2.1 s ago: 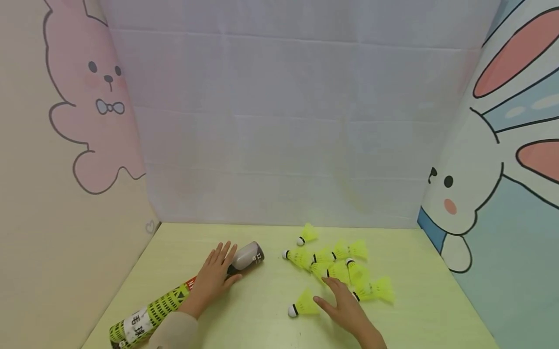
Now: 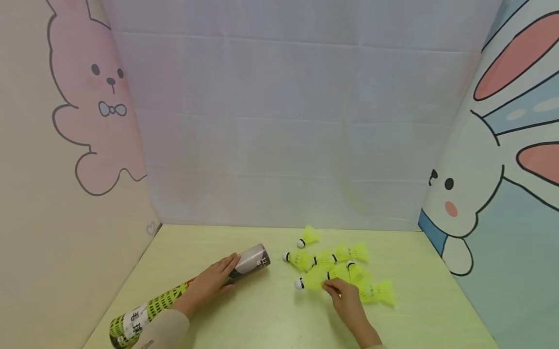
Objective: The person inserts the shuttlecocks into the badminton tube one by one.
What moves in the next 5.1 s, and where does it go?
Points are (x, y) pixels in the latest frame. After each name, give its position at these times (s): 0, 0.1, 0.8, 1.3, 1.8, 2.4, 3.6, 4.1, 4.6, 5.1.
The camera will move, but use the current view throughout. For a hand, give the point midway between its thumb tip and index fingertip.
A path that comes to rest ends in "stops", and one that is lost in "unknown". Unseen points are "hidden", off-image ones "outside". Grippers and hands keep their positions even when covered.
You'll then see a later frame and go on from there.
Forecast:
badminton tube: (190, 295) (192, 294) (202, 298) (208, 296) (212, 296) (214, 295) (209, 297) stops
yellow shuttlecock: (310, 280) (310, 277) (300, 264) (297, 265) hidden hidden hidden hidden hidden hidden
left hand: (235, 272) (237, 272) (248, 283) (254, 283) (258, 284) (259, 287) (254, 285) stops
right hand: (320, 286) (321, 282) (312, 271) (301, 274) (295, 276) (294, 279) (370, 273) (393, 283) (392, 295) (392, 297)

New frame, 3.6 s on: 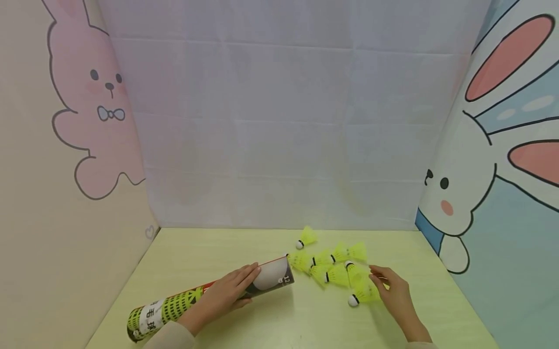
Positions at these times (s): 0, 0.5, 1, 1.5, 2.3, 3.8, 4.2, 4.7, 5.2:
yellow shuttlecock: (380, 291) (380, 291) (380, 291) (379, 290) (390, 276) (339, 259) (322, 263) (306, 265) (303, 272)
right hand: (368, 272) (391, 281) (390, 294) (391, 295) (404, 284) (350, 268) (334, 270) (314, 273) (306, 278)

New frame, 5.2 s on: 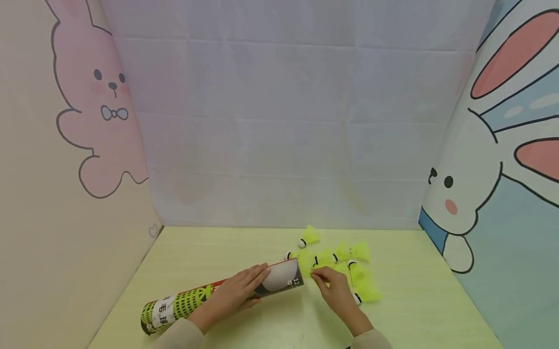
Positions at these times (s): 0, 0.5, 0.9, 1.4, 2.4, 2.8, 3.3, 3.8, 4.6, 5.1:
yellow shuttlecock: (366, 294) (366, 294) (366, 294) (366, 294) (366, 294) (366, 294) (361, 297) (357, 295) (348, 278) (337, 274)
right hand: (309, 276) (301, 280) (300, 285) (305, 283) (371, 279) (375, 288) (374, 295) (371, 295) (360, 280) (352, 274)

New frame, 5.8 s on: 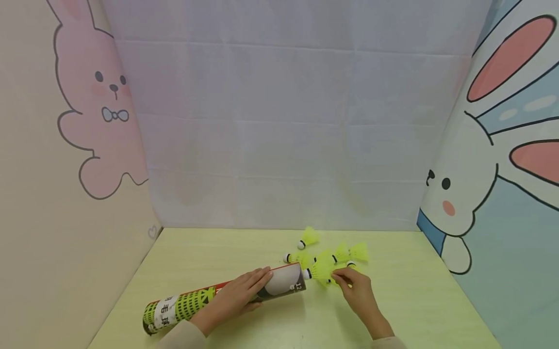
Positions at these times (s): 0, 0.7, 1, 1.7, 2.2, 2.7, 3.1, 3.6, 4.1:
right hand: (330, 276) (313, 280) (309, 281) (304, 284) (304, 286) (318, 281) (343, 273) (360, 275) (357, 274)

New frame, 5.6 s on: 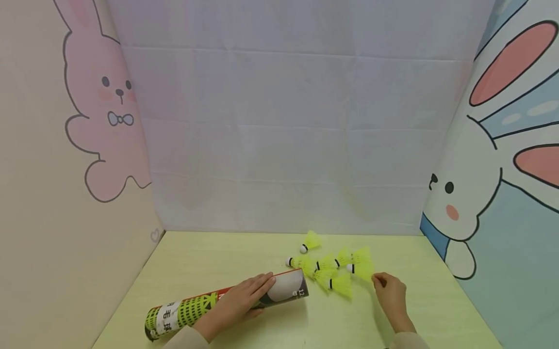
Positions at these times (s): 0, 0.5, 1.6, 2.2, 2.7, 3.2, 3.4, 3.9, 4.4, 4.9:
yellow shuttlecock: (361, 269) (353, 264) (325, 275) (316, 277) hidden hidden hidden hidden hidden hidden
right hand: (373, 278) (365, 271) (335, 278) (320, 283) (315, 283) (309, 286) (308, 287) (312, 288) (338, 280) (352, 285)

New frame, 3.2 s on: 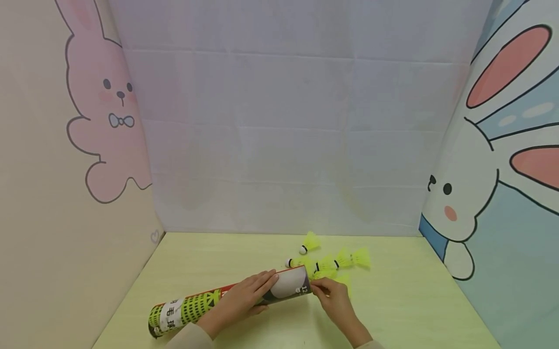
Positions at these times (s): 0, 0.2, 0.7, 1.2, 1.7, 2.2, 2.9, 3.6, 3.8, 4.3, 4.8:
yellow shuttlecock: (343, 280) (343, 280) (343, 280) (343, 280) (343, 280) (341, 284) (347, 282) (351, 271) (349, 265) (335, 268) (322, 272)
right hand: (308, 286) (307, 287) (311, 288) (337, 280) (351, 285) (347, 291) (355, 290) (360, 279) (358, 276) (347, 277) (331, 281)

